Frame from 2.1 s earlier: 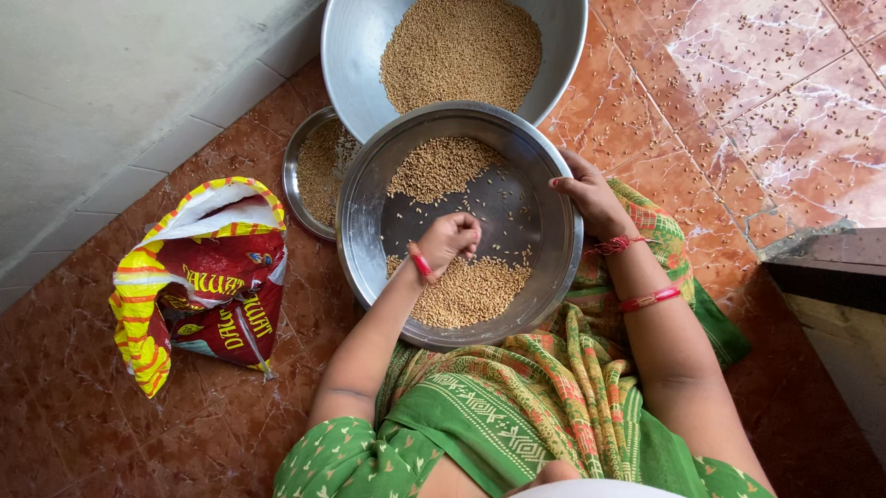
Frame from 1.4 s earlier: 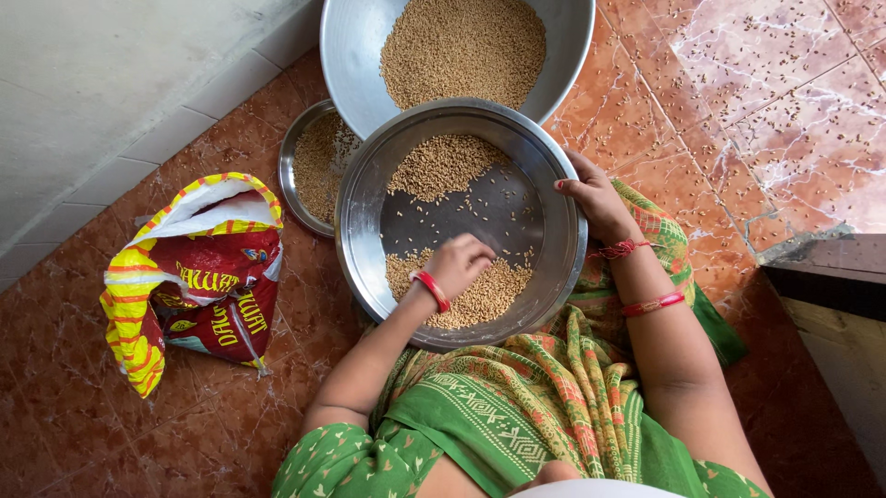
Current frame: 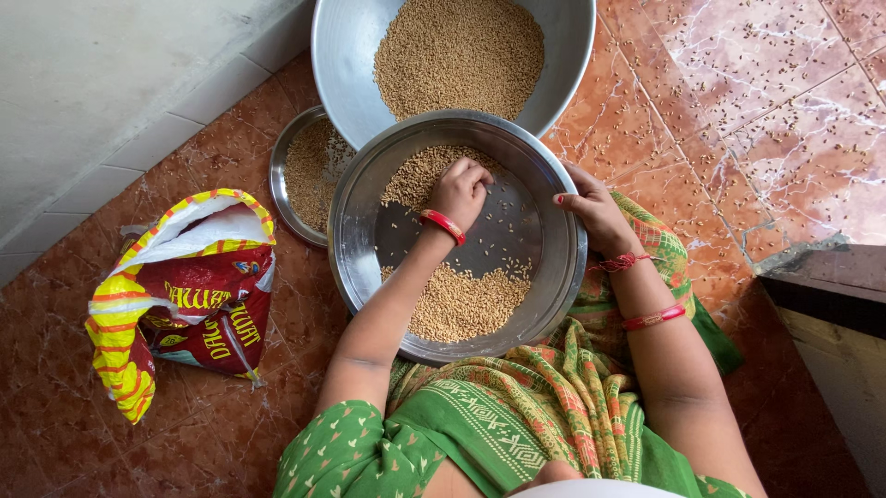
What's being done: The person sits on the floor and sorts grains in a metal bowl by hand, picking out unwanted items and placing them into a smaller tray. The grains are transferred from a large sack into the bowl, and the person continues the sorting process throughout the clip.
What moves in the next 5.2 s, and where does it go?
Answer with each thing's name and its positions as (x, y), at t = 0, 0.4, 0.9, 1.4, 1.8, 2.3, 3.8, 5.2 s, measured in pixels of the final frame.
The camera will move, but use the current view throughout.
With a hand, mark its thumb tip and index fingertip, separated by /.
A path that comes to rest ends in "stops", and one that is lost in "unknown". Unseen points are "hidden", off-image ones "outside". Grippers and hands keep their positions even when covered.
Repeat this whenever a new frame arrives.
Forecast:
left hand: (480, 182)/(486, 182) (486, 185)/(493, 181) (501, 190)/(498, 188) (503, 201)/(502, 202) (501, 207)/(501, 205) (501, 179)/(510, 168) (461, 273)/(478, 267) (446, 259)/(446, 239)

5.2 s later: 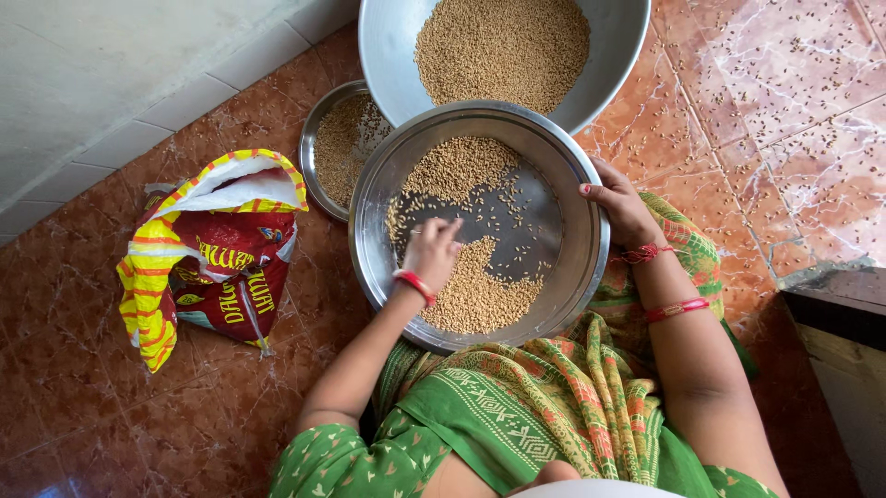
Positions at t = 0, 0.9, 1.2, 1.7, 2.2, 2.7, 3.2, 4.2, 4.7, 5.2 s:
left hand: (459, 243)/(461, 223) (458, 216)/(454, 215) (460, 212)/(463, 211) (453, 211)/(453, 214) (459, 237)/(456, 236) (370, 184)/(371, 180) (400, 217)/(404, 208) (399, 207)/(399, 195) (391, 214)/(400, 198) (407, 235)/(419, 222)

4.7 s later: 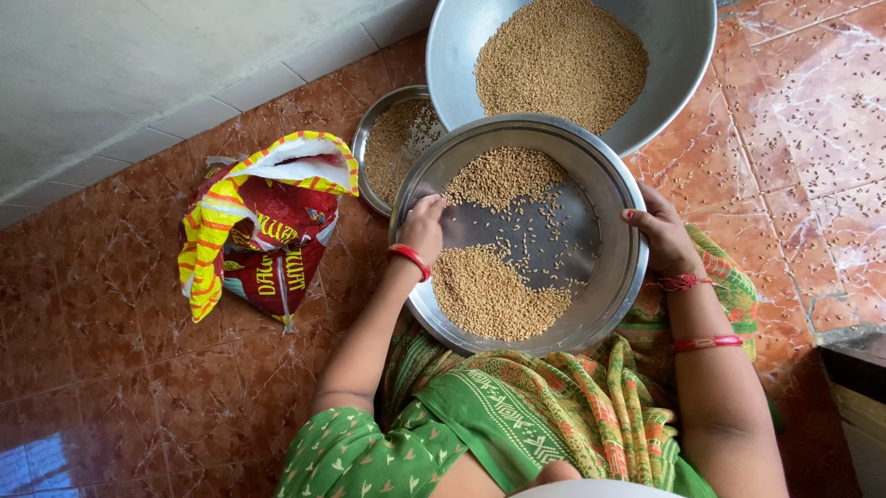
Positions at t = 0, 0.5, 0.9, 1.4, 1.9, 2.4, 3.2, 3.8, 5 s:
left hand: (432, 213)/(443, 199) (444, 236)/(456, 225) (528, 302)/(542, 288) (507, 275)/(520, 261) (471, 232)/(483, 220) (474, 235)/(483, 215) (506, 279)/(517, 271) (509, 233)/(519, 227) (513, 220)/(510, 223)

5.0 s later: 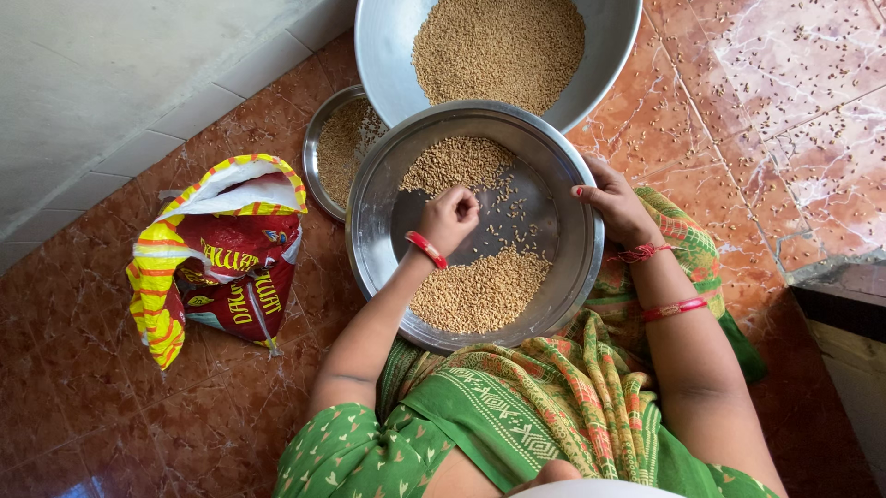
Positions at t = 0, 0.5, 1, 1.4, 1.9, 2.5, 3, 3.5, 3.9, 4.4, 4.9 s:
left hand: (474, 208)/(472, 212) (488, 232)/(488, 228) (523, 226)/(525, 225) (489, 205)/(491, 207) (470, 249)/(469, 248) (469, 247)/(468, 245) (467, 248)/(464, 247) (470, 245)/(472, 241) (473, 246)/(475, 247) (475, 229)/(478, 226) (467, 224)/(467, 225)

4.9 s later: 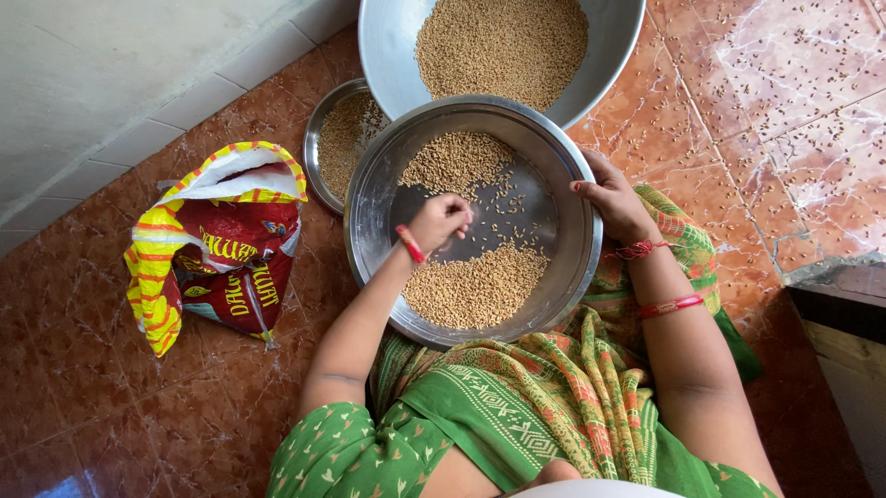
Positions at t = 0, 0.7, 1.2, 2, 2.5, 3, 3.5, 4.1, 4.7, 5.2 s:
left hand: (469, 216)/(469, 217) (483, 250)/(479, 249) (401, 184)/(398, 165) (523, 294)/(537, 264) (437, 259)/(449, 256) (511, 203)/(511, 200) (503, 196)/(501, 197) (515, 214)/(514, 206) (521, 218)/(524, 214) (525, 224)/(524, 224)
right hand: (572, 186)/(565, 150) (573, 188)/(566, 151) (575, 189)/(567, 149) (569, 191)/(559, 156) (592, 158)/(562, 153) (593, 157)/(567, 157) (590, 158)/(566, 159) (588, 159)/(563, 161) (586, 162)/(559, 163) (584, 162)/(562, 169)

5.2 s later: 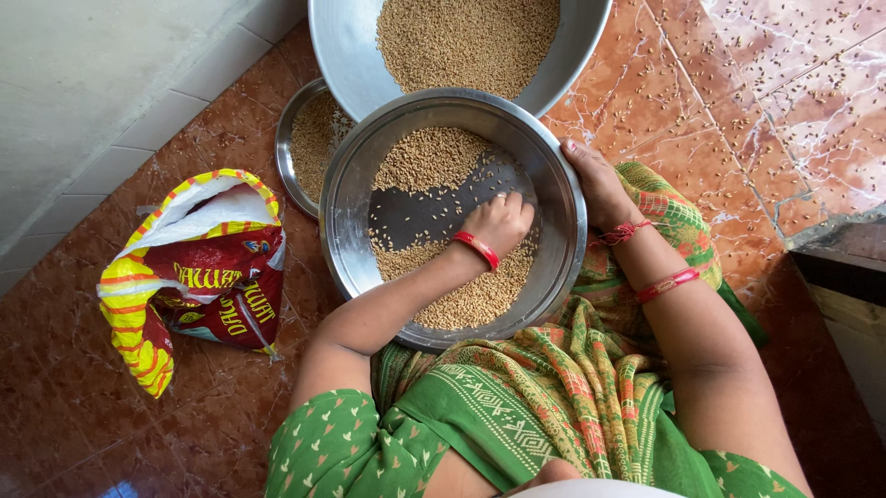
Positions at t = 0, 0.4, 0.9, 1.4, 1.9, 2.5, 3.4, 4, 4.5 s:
left hand: (515, 214)/(514, 214) (447, 173)/(447, 173) (478, 184)/(473, 183) (476, 176)/(474, 173) (478, 179)/(476, 180) (477, 181)/(474, 178) (465, 193)/(464, 189) (486, 204)/(481, 204) (482, 191)/(479, 191)

